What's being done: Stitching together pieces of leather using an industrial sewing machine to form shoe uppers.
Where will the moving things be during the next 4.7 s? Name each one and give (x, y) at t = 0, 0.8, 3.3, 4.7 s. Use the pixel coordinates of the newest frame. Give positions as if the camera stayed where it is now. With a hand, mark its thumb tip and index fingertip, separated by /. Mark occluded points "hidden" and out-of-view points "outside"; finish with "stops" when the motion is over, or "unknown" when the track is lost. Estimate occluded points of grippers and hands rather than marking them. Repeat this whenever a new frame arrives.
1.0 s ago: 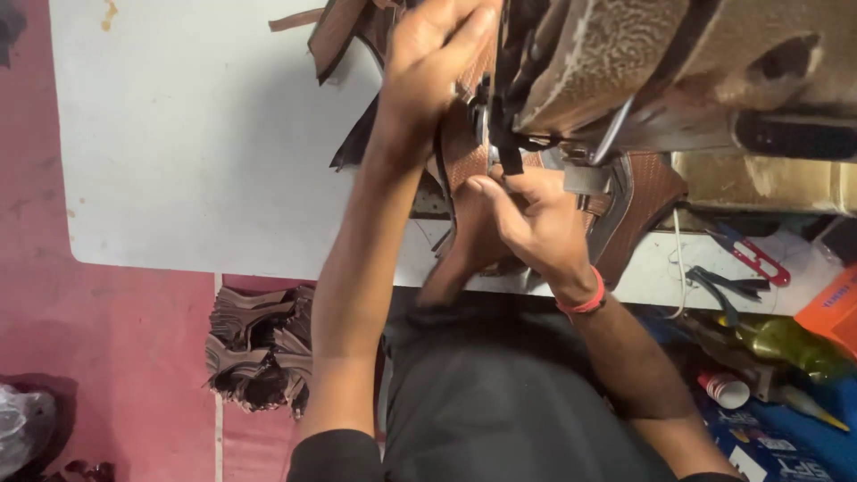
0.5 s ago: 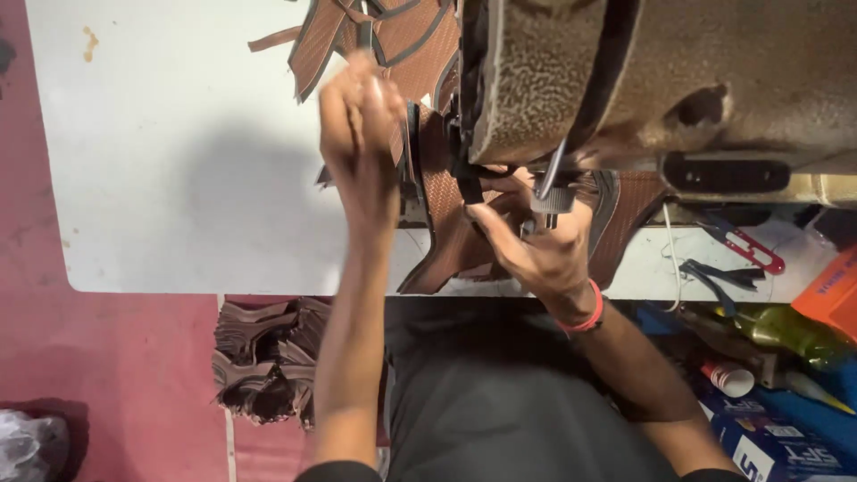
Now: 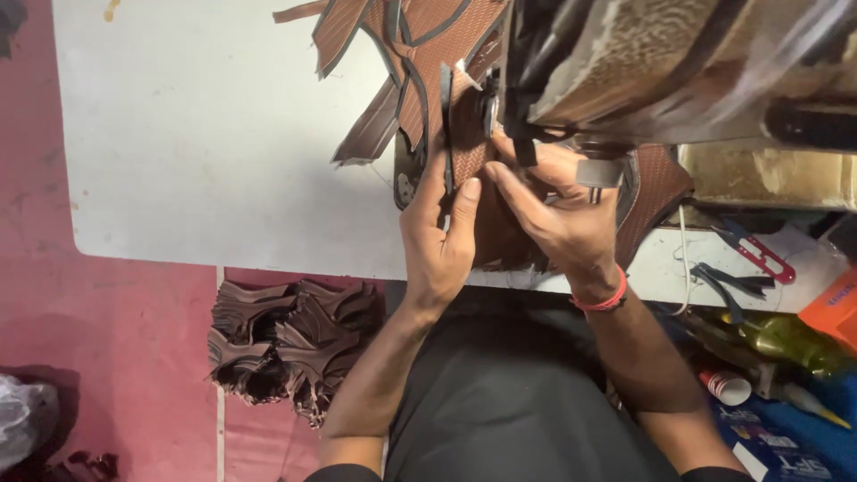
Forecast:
brown woven leather shoe upper: (471, 167) (456, 151) (426, 108) (443, 97)
left hand: (469, 182)/(450, 133) (475, 211)/(419, 125) (452, 148)/(433, 124) (458, 154)/(450, 117)
right hand: (490, 176)/(499, 144) (491, 181)/(493, 154) (827, 244)/(814, 278) (644, 222)/(687, 199)

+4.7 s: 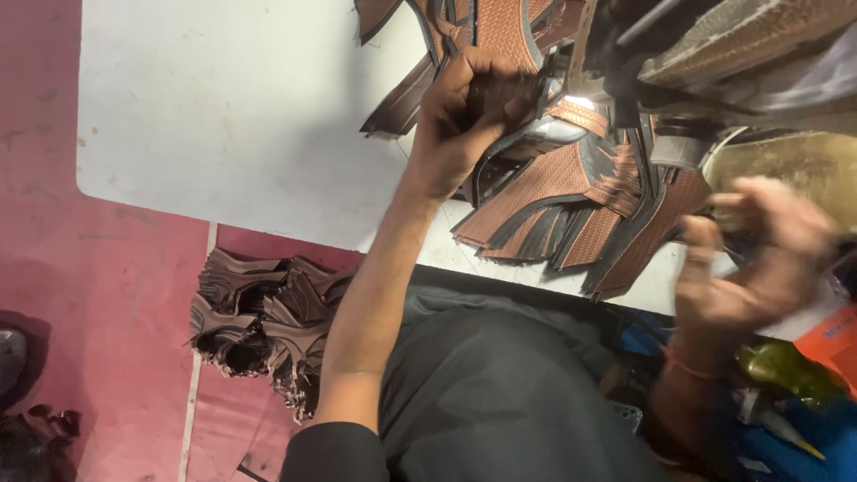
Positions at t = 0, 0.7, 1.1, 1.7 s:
brown woven leather shoe upper: (503, 54) (476, 94) (505, 72) (528, 73)
left hand: (507, 119)/(509, 76) (519, 142)/(508, 110) (509, 170)/(497, 134) (499, 139)/(497, 77)
right hand: (699, 208)/(748, 188) (537, 155)/(544, 123) stops

